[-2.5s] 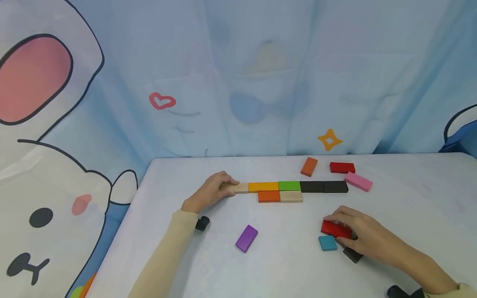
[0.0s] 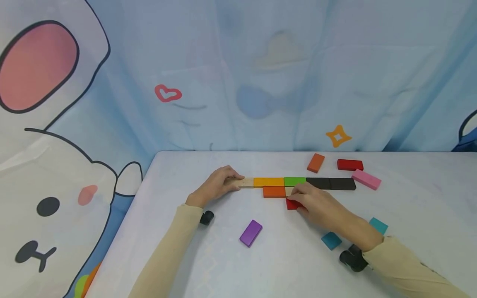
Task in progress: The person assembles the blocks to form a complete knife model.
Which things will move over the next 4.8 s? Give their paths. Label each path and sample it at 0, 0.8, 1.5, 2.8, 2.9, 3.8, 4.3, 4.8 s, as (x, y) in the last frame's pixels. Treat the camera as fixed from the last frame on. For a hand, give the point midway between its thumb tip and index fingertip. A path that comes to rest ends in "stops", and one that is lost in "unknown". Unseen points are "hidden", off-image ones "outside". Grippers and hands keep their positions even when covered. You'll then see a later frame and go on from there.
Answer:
purple rectangular block: (251, 233) (251, 233) (249, 236) (268, 227) (267, 219) (270, 201) stops
right hand: (304, 204) (299, 205) (264, 239) (275, 227) (275, 220) (278, 201) stops

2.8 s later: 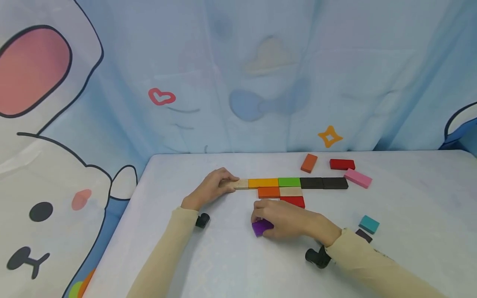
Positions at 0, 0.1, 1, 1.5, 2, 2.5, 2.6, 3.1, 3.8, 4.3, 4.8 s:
purple rectangular block: (263, 227) (262, 219) (265, 201) stops
dark brown rectangular block: (363, 237) (363, 237) (363, 237) (363, 237) (363, 237) (363, 237) (363, 237) (363, 237) (356, 243) (358, 243) (349, 235)
right hand: (270, 227) (270, 219) (273, 201) (274, 202) (276, 202) (294, 197) (303, 197) (346, 216) (360, 245) (362, 246) (352, 237)

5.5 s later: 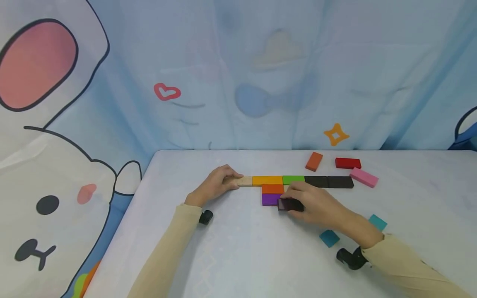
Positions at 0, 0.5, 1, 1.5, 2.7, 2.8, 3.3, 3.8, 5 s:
dark brown rectangular block: (291, 204) (273, 210) (271, 212) (272, 212) stops
left hand: (254, 181) (254, 181) (254, 181) (254, 181) (254, 181) (254, 181) (283, 191) (289, 200) (289, 200)
right hand: (298, 205) (281, 210) (280, 211) (282, 212) (306, 211) (317, 213) (366, 225) (376, 206) (373, 179)

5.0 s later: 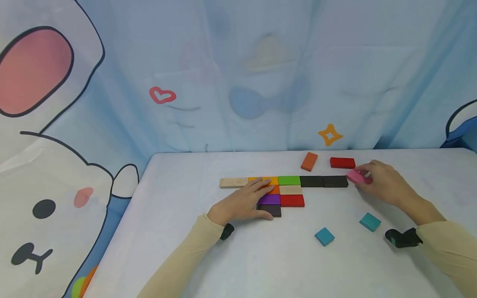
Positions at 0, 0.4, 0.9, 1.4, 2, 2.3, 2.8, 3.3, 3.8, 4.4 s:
pink rectangular block: (359, 177) (356, 181) (308, 198) (296, 212) stops
right hand: (367, 178) (365, 182) (314, 199) (302, 212) (302, 213) (302, 213) (300, 211) (314, 194) (327, 180) (320, 167)

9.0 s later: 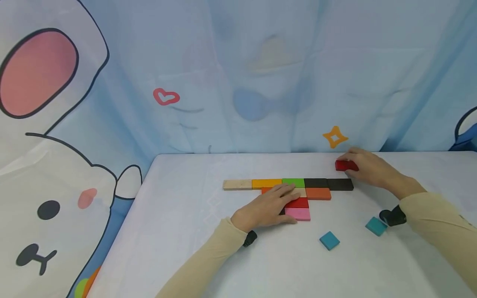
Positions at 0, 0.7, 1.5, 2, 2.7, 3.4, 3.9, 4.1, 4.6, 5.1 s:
red rectangular block: (347, 166) (353, 168) (323, 202) stops
teal square block: (376, 226) (376, 226) (376, 226) (376, 226) (376, 226) (376, 226) (376, 226) (377, 225) (382, 221) (349, 199)
right hand: (353, 167) (360, 169) (327, 202) (327, 206) (327, 206) (330, 205) (365, 223) (377, 227) (382, 220) (354, 200)

